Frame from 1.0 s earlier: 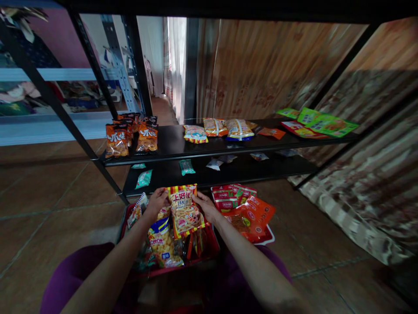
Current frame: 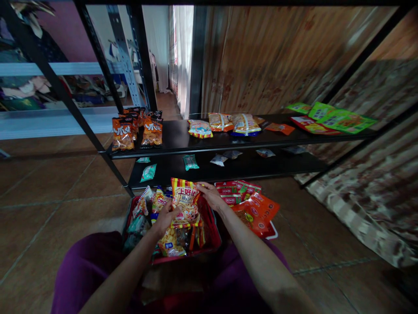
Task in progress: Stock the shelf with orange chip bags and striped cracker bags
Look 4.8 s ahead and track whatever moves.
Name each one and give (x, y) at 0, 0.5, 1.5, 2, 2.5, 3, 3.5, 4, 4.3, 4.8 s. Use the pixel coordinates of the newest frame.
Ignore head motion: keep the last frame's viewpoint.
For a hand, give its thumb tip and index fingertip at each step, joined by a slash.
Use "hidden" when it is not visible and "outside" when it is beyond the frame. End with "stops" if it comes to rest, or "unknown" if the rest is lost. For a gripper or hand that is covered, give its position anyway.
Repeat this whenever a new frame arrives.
yellow and red striped cracker bag: (185, 202) (188, 204) (179, 197) (179, 196) (181, 196) (172, 193) (170, 193) (177, 182) (175, 185) (180, 189)
left hand: (183, 206)/(181, 199) (184, 211)/(182, 202) (173, 206)/(169, 198) (173, 206)/(169, 197) (174, 207)/(171, 197) (167, 202)/(164, 195) (166, 204)/(162, 196) (169, 205)/(166, 201) (170, 206)/(167, 199) (175, 212)/(173, 202)
right hand: (197, 186)/(196, 185) (199, 182)/(200, 185) (188, 196)/(191, 195) (190, 191)/(191, 192) (194, 189)/(195, 192) (186, 202)/(186, 204) (185, 207)/(185, 203) (192, 197)/(192, 192) (192, 195)/(189, 190) (192, 190)/(186, 190)

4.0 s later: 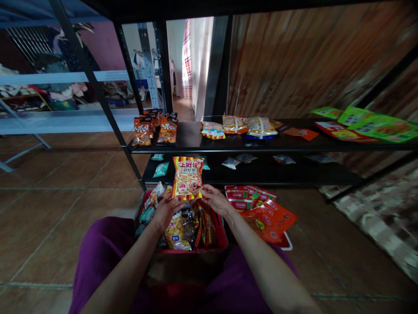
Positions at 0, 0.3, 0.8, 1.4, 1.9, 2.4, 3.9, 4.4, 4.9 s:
yellow and red striped cracker bag: (187, 178) (185, 180) (190, 185) (188, 190) (185, 192) (184, 185) (185, 185) (172, 190) (178, 189)
left hand: (179, 198)/(177, 194) (180, 199)/(178, 193) (184, 205)/(183, 196) (172, 177)/(177, 179) (173, 173)/(172, 177) (166, 175)/(165, 177) (177, 191)/(174, 187) (166, 184)/(167, 184) (167, 182)/(171, 181)
right hand: (201, 192)/(202, 189) (201, 191)/(199, 187) (201, 187)/(196, 186) (198, 194)/(195, 189) (197, 196)/(193, 190) (201, 192)/(198, 189) (199, 194)/(196, 187) (188, 213)/(188, 188) (200, 192)/(197, 193)

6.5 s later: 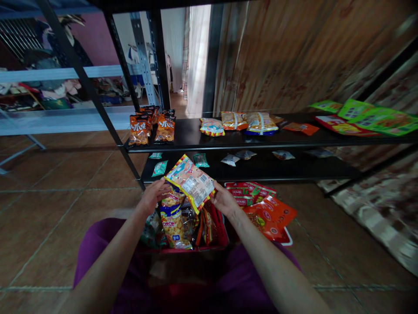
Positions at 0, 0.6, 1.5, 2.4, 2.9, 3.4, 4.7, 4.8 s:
yellow and red striped cracker bag: (191, 182) (186, 188) (183, 186) (190, 177) (193, 176) (187, 187) (179, 197) (178, 196)
left hand: (167, 178)/(169, 182) (178, 184)/(179, 185) (183, 181)/(181, 182) (187, 189)/(186, 184) (188, 195)/(185, 181) (184, 207)/(180, 192) (171, 223)/(171, 203) (171, 223)/(171, 203)
right hand: (212, 181)/(210, 181) (207, 186)/(205, 185) (190, 206)/(187, 189) (207, 186)/(203, 180) (206, 188)/(203, 180) (203, 197)/(199, 187) (191, 213)/(190, 203) (190, 212)/(190, 203)

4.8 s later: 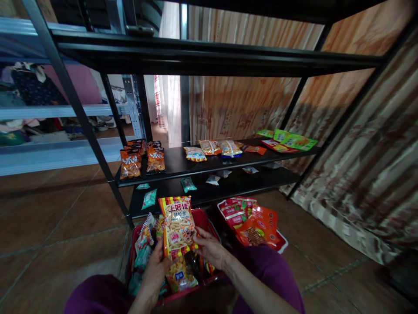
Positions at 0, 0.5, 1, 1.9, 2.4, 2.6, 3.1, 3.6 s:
yellow and red striped cracker bag: (178, 225) (179, 223) (187, 213) (201, 194) (195, 186) (198, 186) (195, 189) (199, 191)
left hand: (177, 256)/(171, 234) (179, 248)/(173, 234) (185, 230)/(180, 224) (202, 213)/(194, 201) (195, 205)/(187, 192) (196, 206)/(189, 192) (192, 209)/(186, 197) (193, 211)/(189, 198)
right hand: (193, 238)/(189, 229) (195, 231)/(189, 224) (200, 215)/(195, 212) (215, 206)/(208, 199) (211, 194)/(203, 188) (210, 181)/(203, 182) (205, 180)/(204, 182) (209, 172)/(205, 173)

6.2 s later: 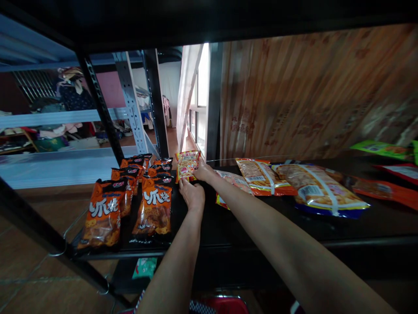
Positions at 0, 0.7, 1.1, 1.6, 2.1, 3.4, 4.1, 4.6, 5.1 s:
yellow and red striped cracker bag: (234, 186) (234, 186) (234, 186) (234, 186) (234, 186) (261, 193) outside outside outside
left hand: (194, 185)/(185, 177) (193, 187)/(188, 176) (192, 185)/(188, 176) (194, 186)/(189, 177) (194, 186)/(188, 178) (258, 198)/(252, 188) outside outside outside

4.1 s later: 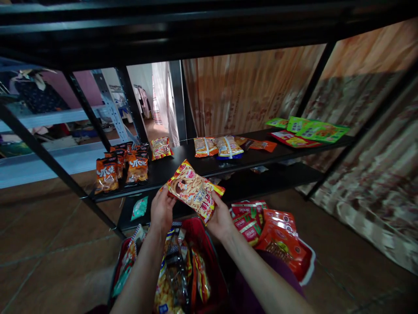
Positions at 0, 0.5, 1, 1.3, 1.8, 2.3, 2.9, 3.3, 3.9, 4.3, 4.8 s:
yellow and red striped cracker bag: (194, 191) (187, 210) (194, 236) (195, 257) (185, 250) (183, 244) (171, 212) (170, 214) (175, 205) (173, 206) (175, 210)
left hand: (166, 184)/(169, 183) (172, 221)/(171, 219) (160, 234)/(158, 229) (188, 237)/(188, 229) (177, 234)/(176, 234) (173, 226)/(173, 227) (158, 207)/(160, 210) (157, 207)/(158, 211) (170, 215)/(168, 211) (173, 216)/(171, 212) (173, 223)/(171, 217)
right hand: (210, 190)/(201, 188) (201, 201)/(196, 194) (196, 213)/(194, 219) (189, 227)/(191, 234) (188, 221)/(188, 223) (190, 204)/(186, 207) (189, 224)/(191, 222) (187, 232)/(190, 229) (187, 226)/(190, 225) (185, 227)/(189, 226) (195, 212)/(190, 206)

